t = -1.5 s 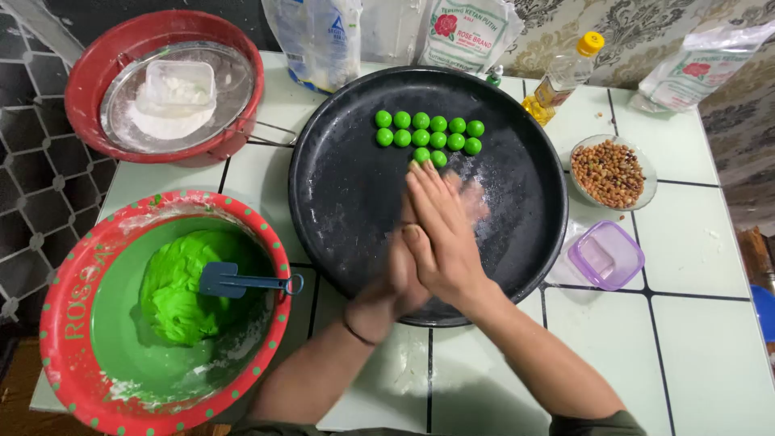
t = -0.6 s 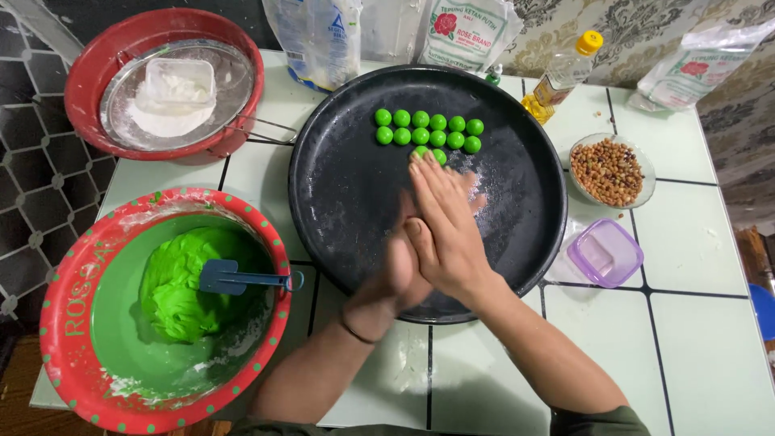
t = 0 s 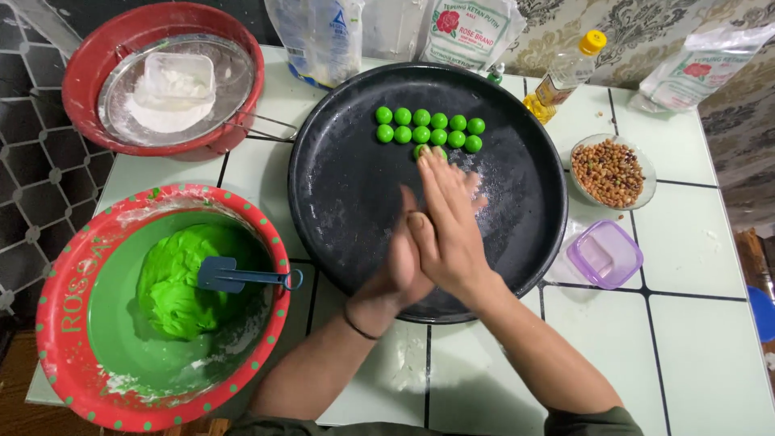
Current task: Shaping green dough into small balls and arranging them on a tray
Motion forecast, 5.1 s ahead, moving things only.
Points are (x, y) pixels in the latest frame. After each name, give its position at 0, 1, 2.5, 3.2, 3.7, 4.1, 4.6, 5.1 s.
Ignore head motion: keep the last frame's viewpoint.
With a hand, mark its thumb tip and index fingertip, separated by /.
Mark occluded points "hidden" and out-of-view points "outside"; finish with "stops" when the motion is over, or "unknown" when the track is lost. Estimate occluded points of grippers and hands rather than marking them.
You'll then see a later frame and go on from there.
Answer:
green dough ball: hidden hidden hidden hidden (404, 228) (412, 235) (422, 246) hidden
left hand: (355, 164)/(427, 140) (379, 174)/(438, 150) (361, 175)/(424, 145) (406, 207)/(462, 189) (356, 177)/(411, 150) (400, 189)/(448, 157) (379, 176)/(445, 154) (403, 207)/(446, 176)
right hand: (415, 215)/(420, 163) (409, 260)/(400, 198) (377, 284)/(374, 211) (405, 238)/(398, 188) (454, 210)/(430, 158) (398, 278)/(364, 213) (480, 237)/(451, 164) (409, 226)/(407, 164)

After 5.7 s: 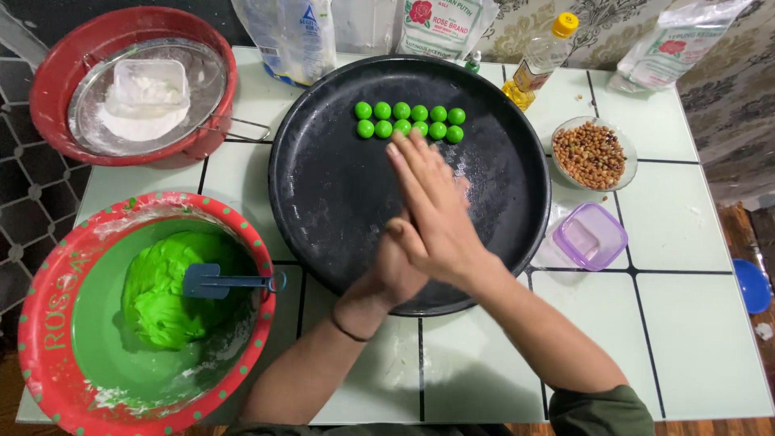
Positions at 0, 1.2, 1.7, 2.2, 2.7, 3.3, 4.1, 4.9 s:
green dough ball: hidden hidden hidden (403, 238) (421, 252) (423, 259) (415, 249) (422, 239)
left hand: (398, 195)/(424, 181) (385, 179)/(437, 150) (382, 186)/(442, 164) (358, 182)/(419, 154) (385, 193)/(448, 165) (393, 183)/(457, 165) (383, 175)/(453, 164) (378, 177)/(441, 155)
right hand: (381, 232)/(383, 164) (366, 267)/(350, 207) (362, 265)/(348, 209) (474, 235)/(449, 158) (489, 244)/(470, 174) (475, 248)/(433, 166) (523, 214)/(502, 161) (458, 221)/(453, 188)

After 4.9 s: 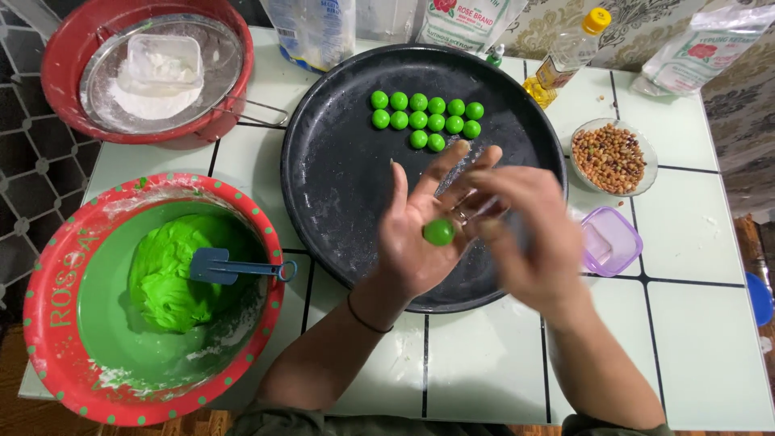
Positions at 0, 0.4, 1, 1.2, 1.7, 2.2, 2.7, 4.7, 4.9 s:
green dough ball: (438, 231) hidden hidden hidden (423, 230) (443, 242) (440, 251) hidden hidden
left hand: (396, 165)/(463, 145) (434, 207)/(458, 162) (381, 168)/(443, 143) (400, 176)/(453, 151) (383, 165)/(443, 135) (402, 176)/(473, 148) (408, 163)/(492, 156) (424, 199)/(447, 187) (376, 166)/(438, 141)
right hand: (481, 216)/(478, 180) (401, 240)/(395, 172) (384, 241)/(380, 177) (381, 242)/(378, 178) (523, 229)/(501, 172) (481, 256)/(439, 184) (496, 257)/(413, 193) (396, 232)/(387, 182) (383, 250)/(372, 202)

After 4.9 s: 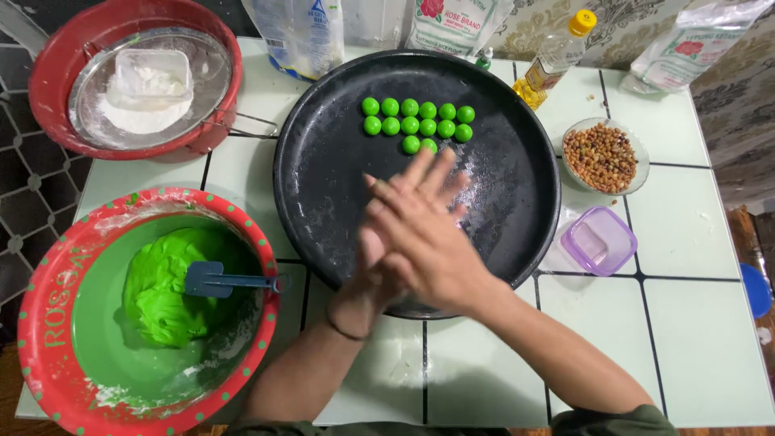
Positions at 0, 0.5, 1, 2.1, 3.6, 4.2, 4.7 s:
green dough ball: hidden hidden hidden hidden hidden (405, 236) (418, 253)
left hand: (368, 174)/(429, 147) (373, 191)/(428, 159) (372, 185)/(447, 166) (373, 172)/(438, 151) (348, 180)/(416, 146) (364, 182)/(419, 151) (396, 175)/(452, 177)
right hand: (376, 259)/(363, 211) (374, 279)/(357, 228) (367, 264)/(352, 218) (380, 240)/(372, 187) (366, 268)/(356, 207) (405, 258)/(386, 189) (423, 221)/(398, 168)

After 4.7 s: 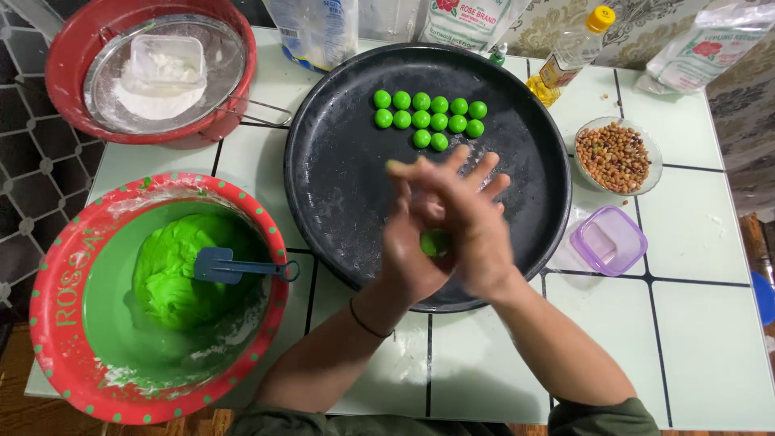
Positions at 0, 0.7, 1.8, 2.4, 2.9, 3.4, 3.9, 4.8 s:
green dough ball: (434, 242) (428, 233) (460, 145) stops
left hand: (409, 167)/(466, 170) (403, 160)/(468, 154) (427, 248)/(435, 237) (425, 247)/(435, 241) (426, 246)/(435, 241) (419, 240)/(430, 232) (371, 231)/(379, 217) (157, 283)/(155, 260)
right hand: (437, 212)/(411, 159) (438, 233)/(425, 198) (454, 150)/(461, 140) (449, 142)/(455, 133) (462, 141)/(464, 135) (466, 162)/(465, 128) (412, 251)/(407, 245) (270, 267)/(257, 258)

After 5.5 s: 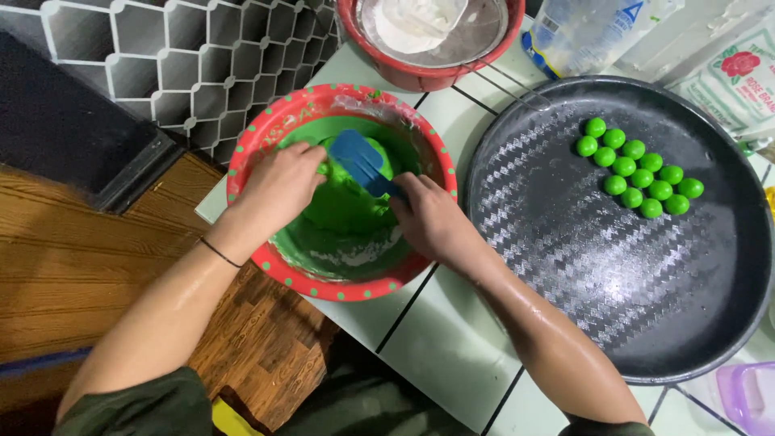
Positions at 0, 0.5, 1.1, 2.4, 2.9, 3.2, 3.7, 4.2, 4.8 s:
blue spatula: (372, 173) (375, 168) (360, 193) (485, 212) stops
piece of green dough: hidden (343, 173) (323, 163) (587, 257) (643, 308) (639, 297) (603, 283) (609, 242) (638, 279)
tiny scrap of green dough: hidden hidden hidden hidden hidden hidden (651, 305) (591, 285) (602, 290)
left hand: (317, 180)/(320, 166) (344, 179)/(350, 166) (330, 172)/(336, 155) (597, 274)/(600, 225) (675, 331)/(676, 301) (664, 307)/(663, 302) (620, 291)/(615, 292) (608, 264)/(614, 228) (643, 265)/(634, 262)
right hand: (391, 198)/(392, 183) (395, 188)/(396, 186) (377, 209)/(375, 216) (594, 279)/(609, 242) (666, 327)/(677, 311) (656, 316)/(673, 308) (630, 306)/(648, 301) (583, 289)/(592, 278) (632, 287)/(652, 266)

